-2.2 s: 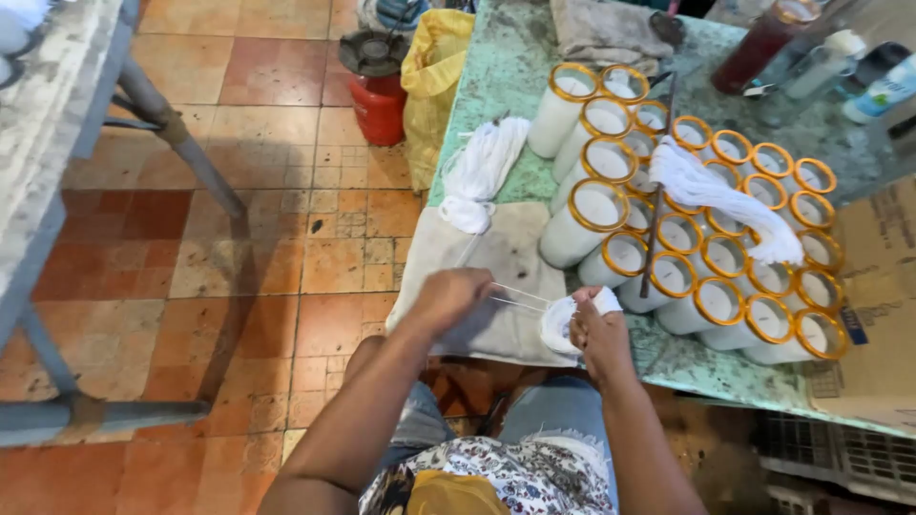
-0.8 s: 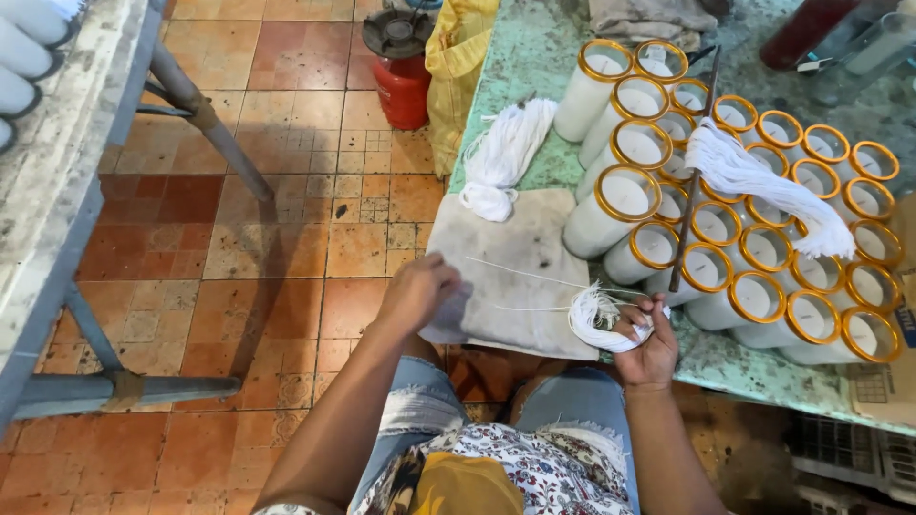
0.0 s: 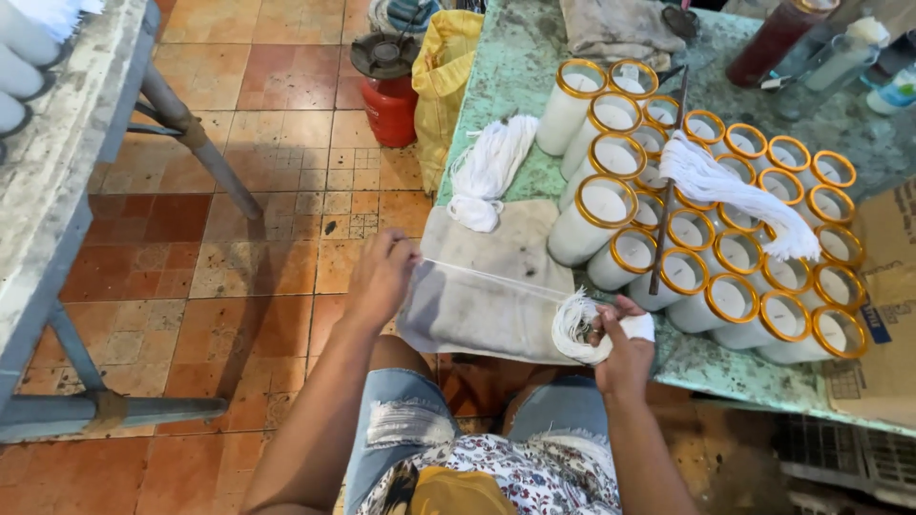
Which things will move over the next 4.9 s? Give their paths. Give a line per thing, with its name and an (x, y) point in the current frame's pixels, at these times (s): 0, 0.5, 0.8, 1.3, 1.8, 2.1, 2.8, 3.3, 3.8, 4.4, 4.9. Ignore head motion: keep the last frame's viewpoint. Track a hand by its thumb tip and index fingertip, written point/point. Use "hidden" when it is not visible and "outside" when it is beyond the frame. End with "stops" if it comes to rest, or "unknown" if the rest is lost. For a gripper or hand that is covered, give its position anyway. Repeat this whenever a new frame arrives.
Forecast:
bundle of knotted white wicks: (584, 340) (563, 314) (575, 317) (529, 318) (560, 305) (564, 307) (586, 306) (556, 287) (528, 251) stops
single white wick string: (494, 278) (433, 292) (434, 297) (440, 294) (525, 291) (527, 286) (544, 280) hidden hidden hidden hidden
left hand: (415, 261)/(411, 261) (532, 302)/(534, 272) (535, 294)/(534, 286) (527, 286)/(527, 288) (529, 293)/(528, 287) (528, 290)/(527, 285) (514, 286)/(513, 281) (452, 225)/(458, 224) (449, 220)/(449, 221) (458, 213)/(459, 210) (460, 218)/(457, 215)
right hand: (606, 314)/(617, 300) (521, 300)/(532, 275) (534, 295)/(548, 274) (520, 293)/(519, 294) (539, 285)/(537, 286) (532, 291)/(539, 286) (609, 280)/(599, 248) (504, 275)/(504, 261) (477, 210)/(472, 191) (477, 215)/(472, 201) (477, 217)/(473, 202)

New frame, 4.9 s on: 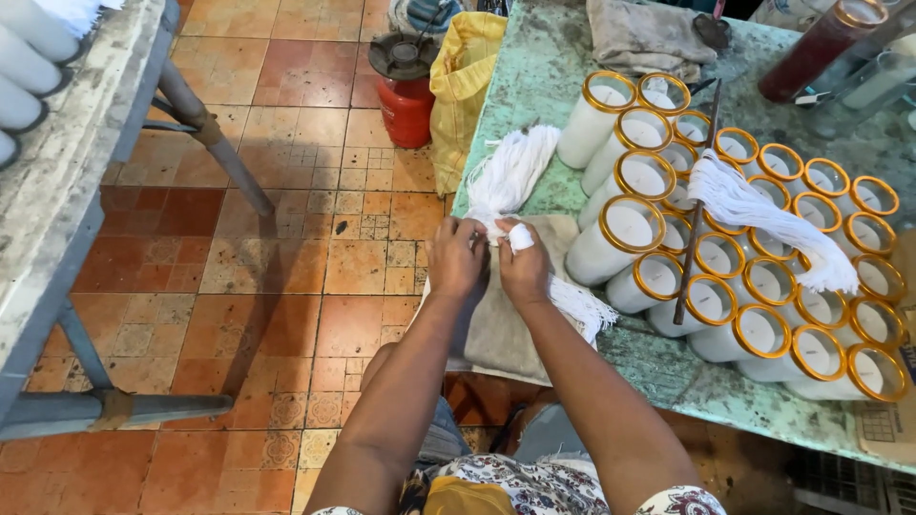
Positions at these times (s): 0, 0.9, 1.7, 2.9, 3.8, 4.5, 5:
bundle of knotted white wicks: (555, 283) (558, 287) (607, 331) (608, 357) (592, 342) (562, 359) (590, 331)
single white wick string: hidden (347, 221) (465, 316) (533, 312) (472, 321) (465, 319) (567, 314)
left hand: (483, 239)/(480, 235) (262, 210)/(253, 217) (598, 337)/(602, 335) (478, 287)/(478, 287) (575, 336)/(579, 319) (571, 336)/(572, 335) (560, 318)/(564, 315)
right hand: (501, 237)/(497, 222) (502, 239)/(500, 222) (567, 338)/(578, 324) (644, 324)/(634, 323) (557, 340)/(569, 334) (558, 326)/(552, 326) (576, 309)/(569, 309)

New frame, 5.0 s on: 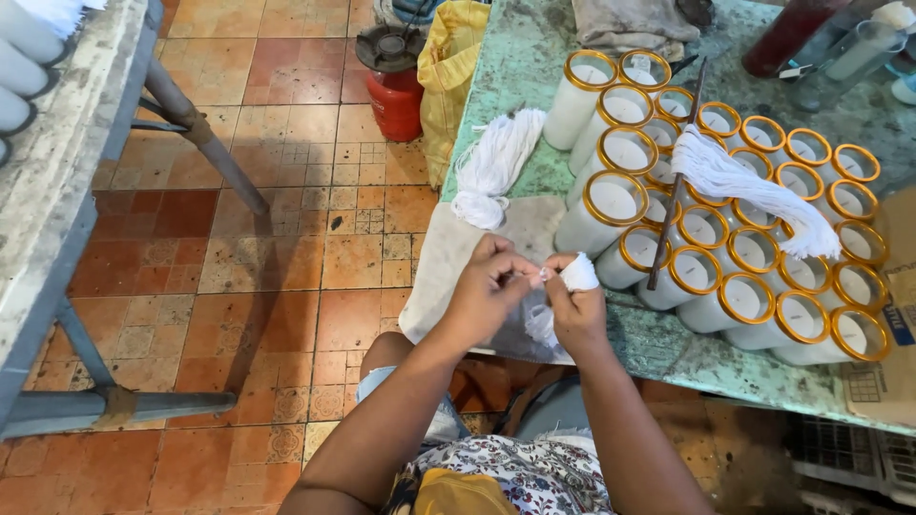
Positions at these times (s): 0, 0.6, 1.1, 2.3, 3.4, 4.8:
bundle of knotted white wicks: (561, 292) (557, 289) (605, 278) (528, 253) (582, 307) (583, 324)
single white wick string: (538, 276) (543, 269) (520, 272) hidden hidden hidden
single white wick string: hidden hidden hidden hidden (458, 292) (507, 276)
left hand: (531, 279)/(534, 275) (532, 272)/(533, 267) (498, 264)/(500, 262) (475, 223)/(466, 219) (548, 299)/(550, 294) (449, 272)/(449, 266)
right hand: (548, 272)/(541, 272) (572, 263)/(562, 275) (649, 238)/(651, 204) (494, 239)/(497, 199) (557, 301)/(557, 299) (622, 297)/(617, 296)

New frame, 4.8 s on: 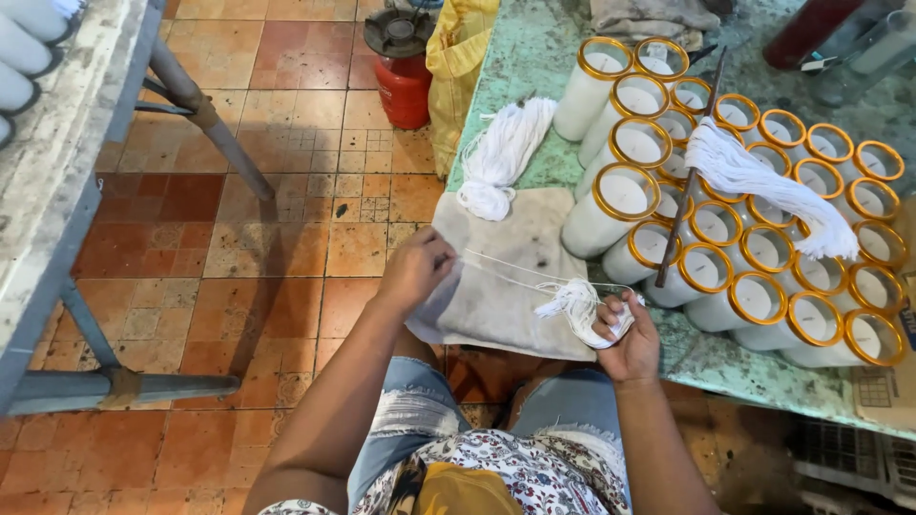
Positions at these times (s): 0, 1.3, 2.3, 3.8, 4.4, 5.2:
bundle of knotted white wicks: (590, 323) (577, 289) (563, 285) (537, 236) (537, 251) (540, 250)
single white wick string: (512, 272) (436, 267) (535, 263) hidden hidden hidden
left hand: (453, 266)/(453, 261) (539, 276)/(539, 264) (529, 268)/(528, 263) (465, 208)/(457, 194) (461, 207)/(461, 201) (471, 205)/(469, 203)
right hand: (631, 297)/(625, 295) (534, 274)/(538, 269) (537, 261)/(537, 262) (500, 228)/(495, 204) (487, 239)/(482, 224) (491, 240)/(486, 227)

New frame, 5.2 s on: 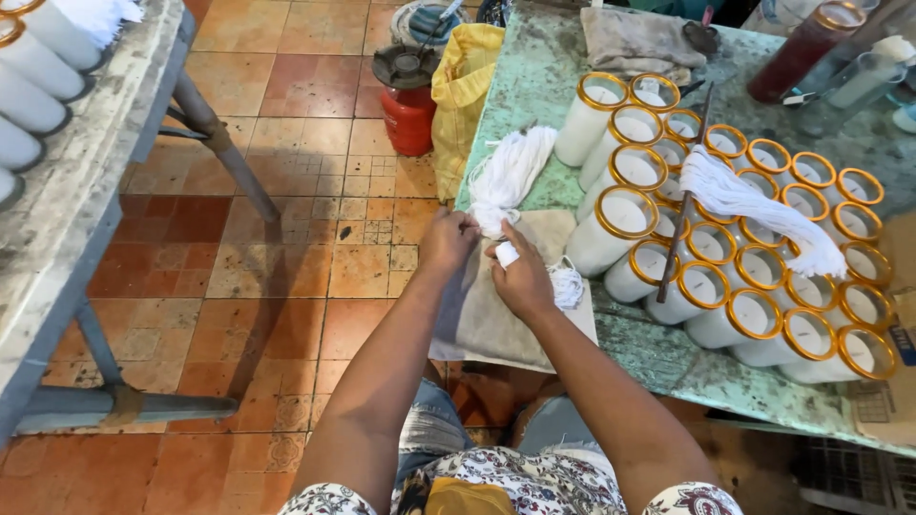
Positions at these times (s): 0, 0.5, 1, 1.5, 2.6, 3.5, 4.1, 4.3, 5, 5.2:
bundle of knotted white wicks: (544, 275) (546, 277) (549, 278) (590, 307) (593, 340) (594, 338) (559, 319) (584, 314) (565, 321) (572, 316)
single white wick string: hidden hidden (380, 201) (525, 292) (507, 301) (516, 281) (453, 299) (448, 298) (546, 285) (548, 291)
left hand: (477, 231)/(475, 228) (481, 237)/(478, 227) (312, 187)/(308, 195) (513, 291)/(520, 286) (446, 297)/(447, 289) (452, 275)/(451, 269) (546, 304)/(554, 291) (551, 306)/(551, 299) (538, 287)/(539, 283) (540, 290)/(538, 286)
right hand: (496, 265)/(490, 252) (497, 266)/(497, 236) (497, 265)/(509, 222) (564, 321)/(569, 286) (628, 303)/(621, 305) (642, 312)/(629, 311) (533, 314)/(542, 310) (548, 300)/(547, 302) (550, 295)/(548, 297) (556, 294)/(553, 294)

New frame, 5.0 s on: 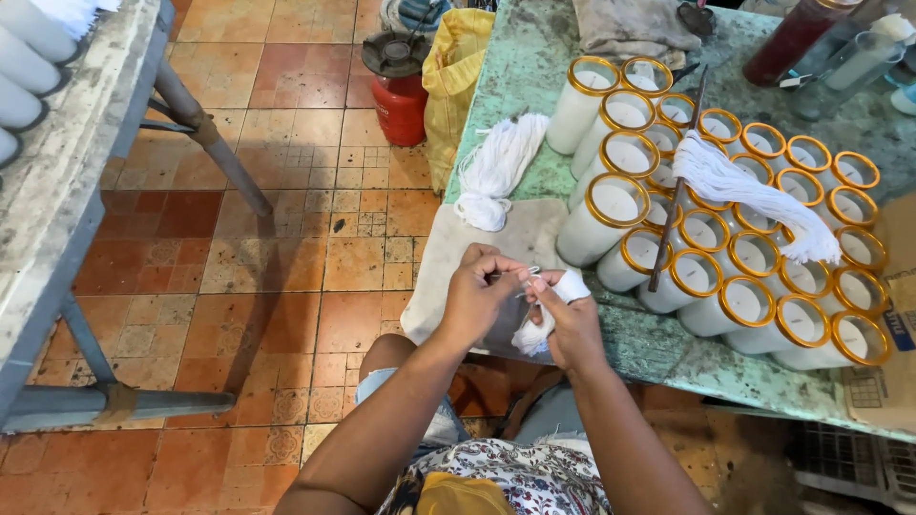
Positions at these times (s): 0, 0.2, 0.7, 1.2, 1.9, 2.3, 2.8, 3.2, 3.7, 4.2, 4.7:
bundle of knotted white wicks: (551, 308) (558, 303) (565, 303) (550, 310) (564, 286) (564, 287) (570, 289) (589, 328) (590, 330) (593, 331) (596, 326)
single white wick string: hidden hidden hidden hidden hidden (358, 186) (452, 272) (523, 268) (525, 275) (535, 276) (508, 279)
left hand: (523, 274)/(524, 271) (525, 277)/(523, 274) (534, 281)/(533, 278) (544, 278)/(542, 270) (476, 228)/(469, 227) (295, 161)/(294, 171) (557, 293)/(556, 291) (468, 242)/(471, 238) (458, 257)/(460, 254) (482, 253)/(481, 253) (426, 255)/(423, 257)
right hand: (535, 283)/(534, 284) (541, 281)/(539, 282) (541, 281)/(544, 282) (547, 289)/(525, 252) (519, 258)/(513, 238) (520, 265)/(523, 243) (536, 309)/(537, 282) (615, 288)/(605, 290) (622, 290)/(610, 290) (623, 290)/(610, 291) (611, 305)/(616, 307)

